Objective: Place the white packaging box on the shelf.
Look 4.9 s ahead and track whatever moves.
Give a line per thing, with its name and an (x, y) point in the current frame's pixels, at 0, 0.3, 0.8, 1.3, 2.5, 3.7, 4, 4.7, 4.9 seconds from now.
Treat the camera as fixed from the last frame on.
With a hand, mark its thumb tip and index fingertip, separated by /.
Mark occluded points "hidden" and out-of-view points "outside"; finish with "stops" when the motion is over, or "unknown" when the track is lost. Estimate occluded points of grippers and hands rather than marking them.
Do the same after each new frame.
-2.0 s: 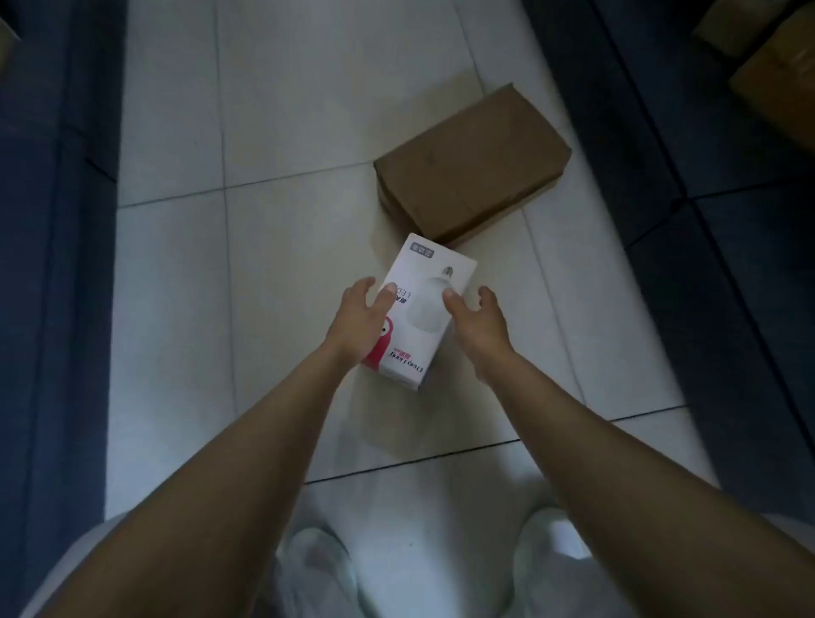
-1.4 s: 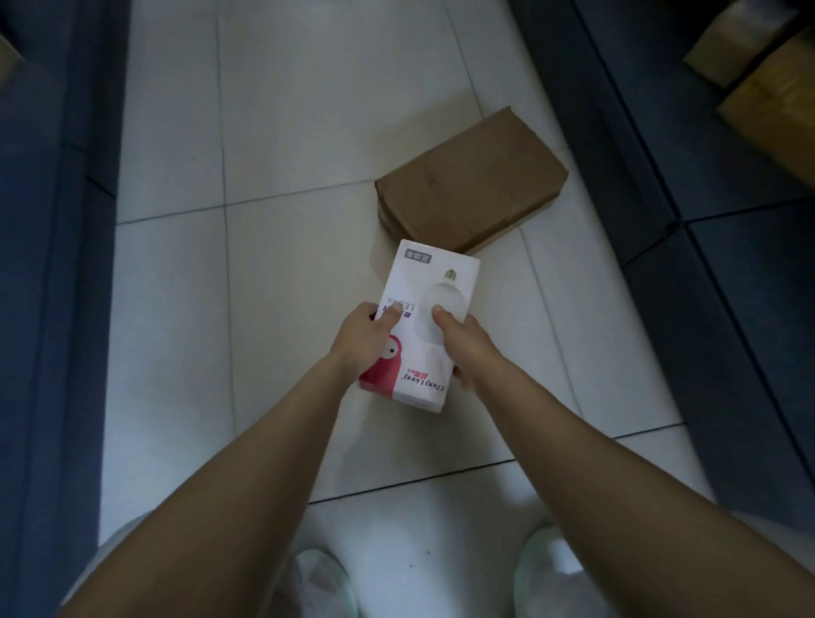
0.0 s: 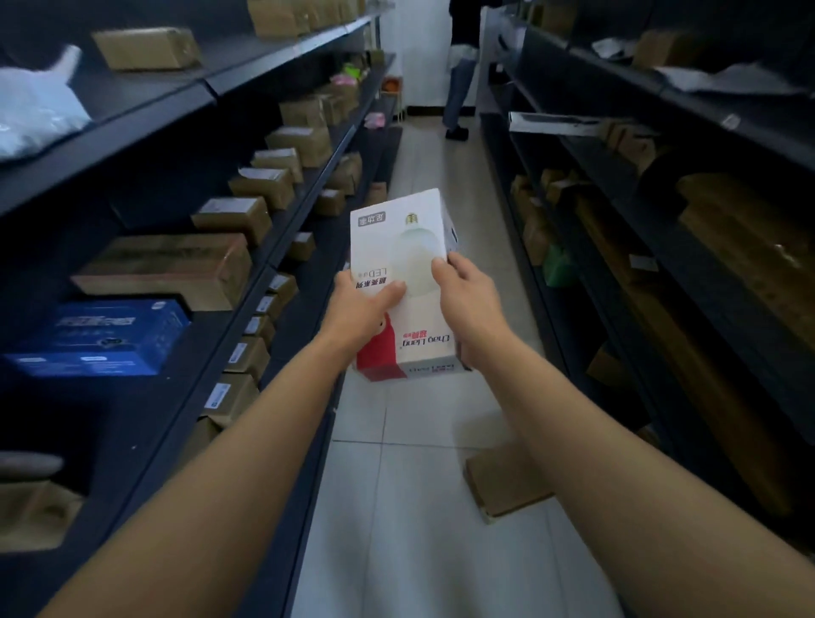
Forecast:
white light bulb packaging box: (406, 284) (379, 264) (413, 222) (381, 212) (380, 139) (315, 69) (327, 39) (387, 31) (381, 37)
left hand: (400, 280)/(366, 275) (383, 246)/(335, 254) (387, 201)/(372, 217) (349, 213)/(345, 194) (355, 167)/(340, 127) (295, 87)/(284, 76) (316, 56)/(301, 36) (386, 54)/(367, 27) (381, 57)/(359, 30)
right hand: (434, 257)/(418, 256) (410, 245)/(408, 222) (486, 167)/(436, 213) (422, 170)/(395, 208) (395, 150)/(396, 140) (341, 76)/(334, 60) (348, 47)/(351, 44) (404, 39)/(405, 37) (398, 44)/(399, 42)

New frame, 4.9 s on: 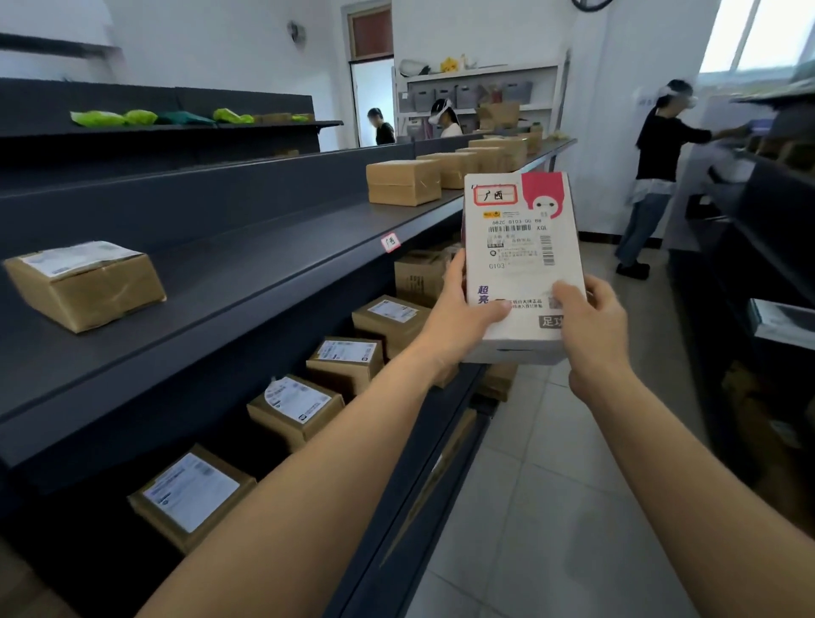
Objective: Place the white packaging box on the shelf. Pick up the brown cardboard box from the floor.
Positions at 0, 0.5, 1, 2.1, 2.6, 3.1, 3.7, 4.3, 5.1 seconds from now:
white light bulb packaging box: (522, 266) (501, 223) (513, 138) (329, 196) (327, 198) (327, 198) (327, 198) hidden hidden
left hand: (512, 309)/(478, 247) (486, 269)/(460, 220) (496, 193)/(462, 143) (334, 160)/(304, 171) (337, 111)/(299, 94) (433, 110)/(432, 109) (513, 193)/(543, 193) unknown
right hand: (560, 281)/(565, 270) (531, 244)/(537, 230) (535, 167)/(535, 149) (345, 154)/(341, 149) (395, 102)/(382, 97) (491, 105)/(467, 107) (615, 204)/(621, 187) unknown

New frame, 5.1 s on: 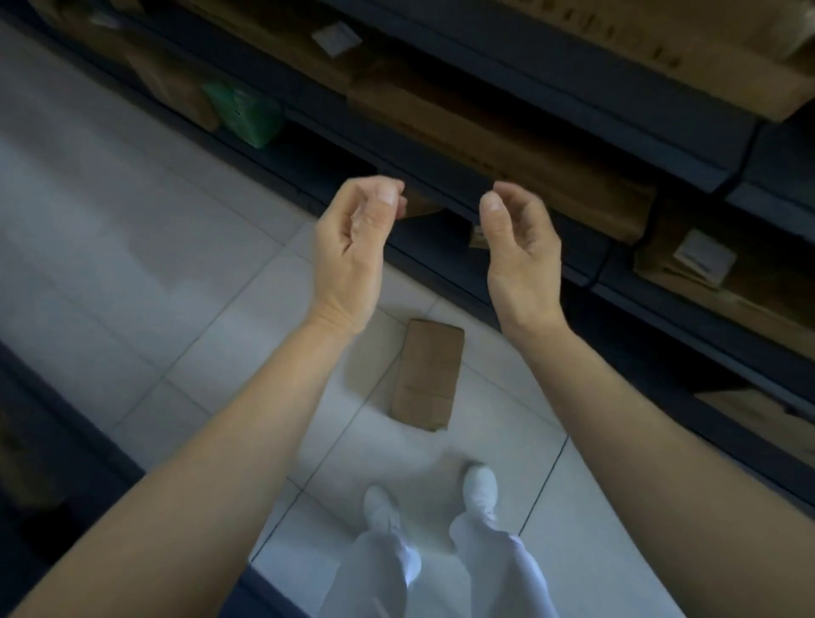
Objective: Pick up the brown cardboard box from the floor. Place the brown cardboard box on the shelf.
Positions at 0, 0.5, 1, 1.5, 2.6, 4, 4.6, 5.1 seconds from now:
brown cardboard box: (428, 373) (428, 373) (428, 376) (426, 369) (323, 129) hidden hidden hidden
left hand: (389, 190)/(409, 195) (419, 337)/(421, 340) (416, 365)/(395, 358) (419, 359)/(395, 358) (247, 65)/(168, 119) unknown
right hand: (486, 199)/(490, 183) (466, 331)/(472, 322) (444, 365)/(462, 361) (439, 367)/(447, 366) (351, 34)/(419, 62) unknown

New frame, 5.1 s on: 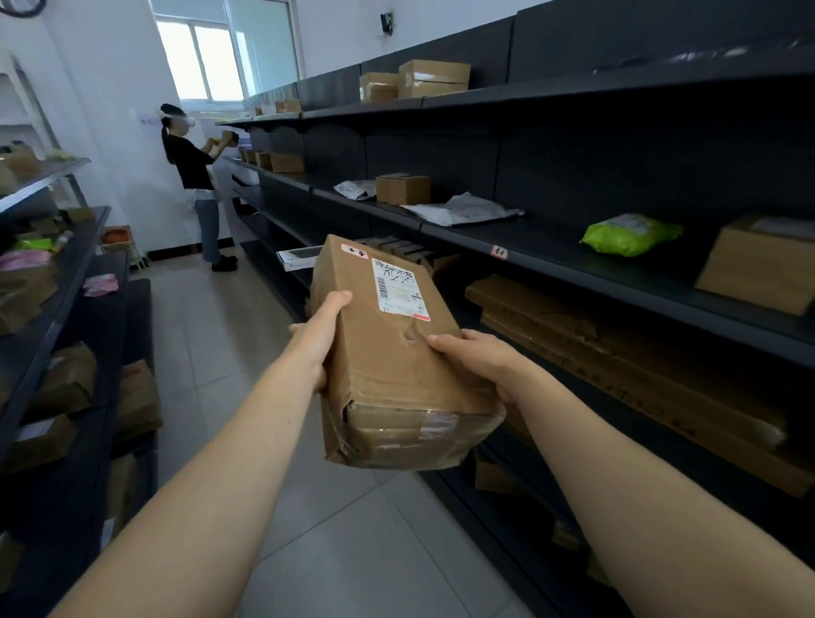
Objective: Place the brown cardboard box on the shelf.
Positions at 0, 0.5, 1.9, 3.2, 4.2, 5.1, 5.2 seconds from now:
brown cardboard box: (397, 353) (369, 325) (416, 255) (326, 275) (325, 280) (364, 274) (368, 271)
left hand: (358, 286)/(327, 317) (322, 318)/(328, 328) (372, 286)/(364, 256) (285, 225)/(320, 251) (316, 255)/(278, 260) (319, 250)/(330, 259) (323, 247)/(334, 256)
right hand: (427, 335)/(451, 335) (406, 340)/(420, 298) (444, 274)/(463, 259) (345, 199)/(360, 203) (324, 263)/(316, 246) (395, 241)/(393, 253) (399, 239)/(396, 248)

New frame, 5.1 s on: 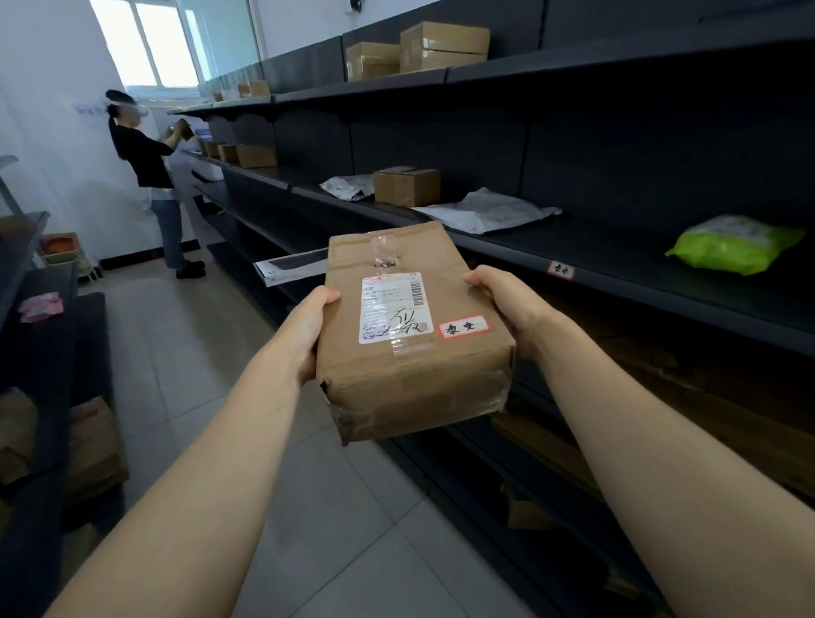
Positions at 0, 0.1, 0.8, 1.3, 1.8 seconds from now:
brown cardboard box: (413, 329) (417, 322) (531, 223) (581, 192) (571, 205)
left hand: (341, 294)/(357, 306) (345, 288)/(362, 301) (477, 200)/(487, 202) (543, 161)/(545, 170) (534, 181)/(538, 184)
right hand: (461, 279)/(453, 294) (466, 276)/(456, 286) (596, 199)/(593, 194) (647, 149)/(640, 156) (618, 171)/(641, 169)

